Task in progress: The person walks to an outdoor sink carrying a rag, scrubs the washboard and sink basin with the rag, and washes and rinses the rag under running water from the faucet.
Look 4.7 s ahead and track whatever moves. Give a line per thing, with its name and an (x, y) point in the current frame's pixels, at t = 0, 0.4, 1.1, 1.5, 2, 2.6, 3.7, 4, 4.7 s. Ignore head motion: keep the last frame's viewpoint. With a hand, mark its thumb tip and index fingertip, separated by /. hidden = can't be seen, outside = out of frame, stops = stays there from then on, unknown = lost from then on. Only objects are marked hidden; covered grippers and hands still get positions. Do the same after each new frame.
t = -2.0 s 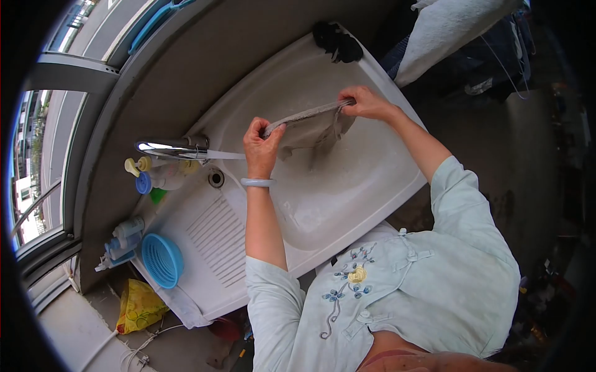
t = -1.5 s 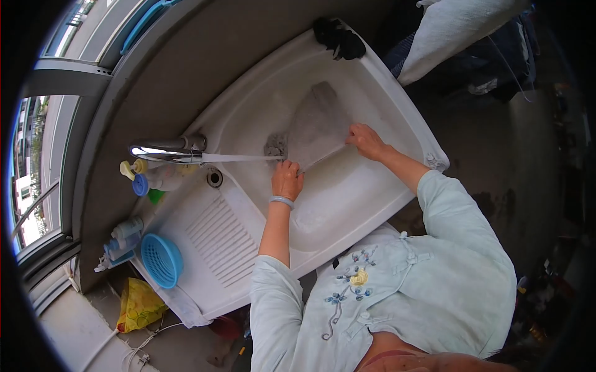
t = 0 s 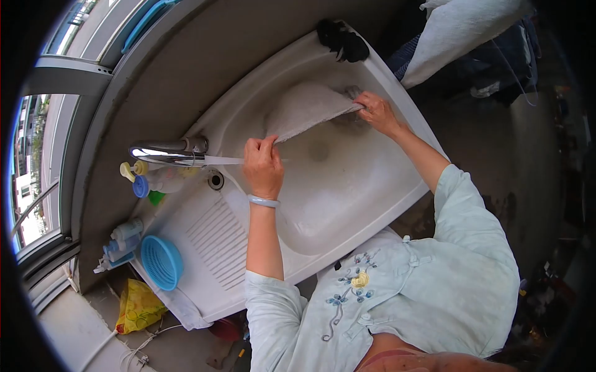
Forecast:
grey rag: (312, 110) (312, 139) (256, 145) (252, 165) (254, 163) (260, 149) (215, 301) (218, 299) (225, 298)
chrome faucet handle: hidden hidden (204, 162) (204, 162) (204, 162) (204, 162) (203, 159) (205, 149) (206, 150)
left hand: (272, 149)/(274, 138) (311, 183)/(309, 166) (257, 153)/(249, 147) (227, 162)/(235, 152) (231, 139)/(234, 137) (263, 148)/(252, 144) (217, 298)/(210, 297) (219, 296)/(211, 296) (226, 294)/(218, 295)
right hand: (357, 110)/(357, 103) (319, 163)/(316, 155) (241, 136)/(240, 134) (256, 142)/(249, 143) (251, 154)/(245, 156) (247, 174)/(247, 155) (203, 173)/(205, 166) (206, 159)/(215, 153) (320, 159)/(321, 152)

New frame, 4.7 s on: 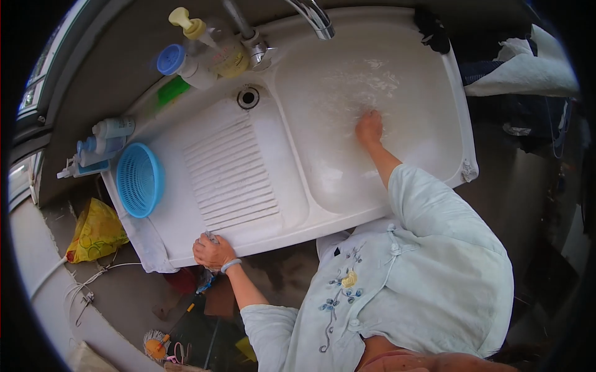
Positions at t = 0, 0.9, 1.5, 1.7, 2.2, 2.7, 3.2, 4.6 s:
right hand: (364, 120)/(367, 114) (366, 113)/(366, 109) (367, 114)/(368, 111) (367, 114)/(367, 113) (367, 114)/(367, 107) (368, 112)/(368, 104) (367, 110)/(368, 107) (399, 113)/(405, 107)

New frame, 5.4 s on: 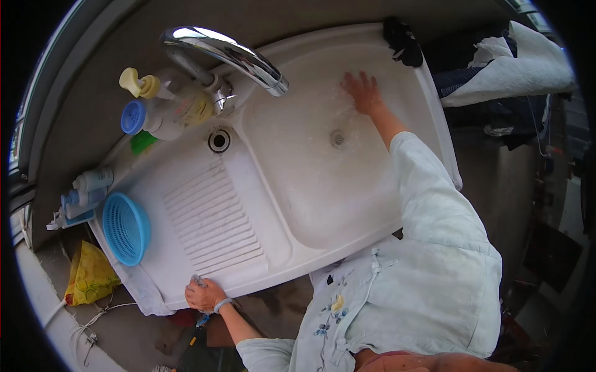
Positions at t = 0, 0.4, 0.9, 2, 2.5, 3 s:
grey rag: (198, 283) (199, 283) (197, 283) (200, 304) (184, 302) (181, 310)
blue plastic basket: (126, 229) (126, 229) (126, 229) (126, 229) (126, 229) (148, 244)
left hand: (201, 281)/(193, 281) (201, 281)/(193, 281) (201, 281)/(193, 281) (202, 280)/(193, 282) (184, 299)/(181, 299) (160, 298)/(163, 294)
right hand: (357, 102)/(345, 86) (381, 134)/(385, 117) (339, 181)/(326, 174) (317, 154)/(314, 144) (144, 230)/(151, 216) (158, 243)/(154, 231)

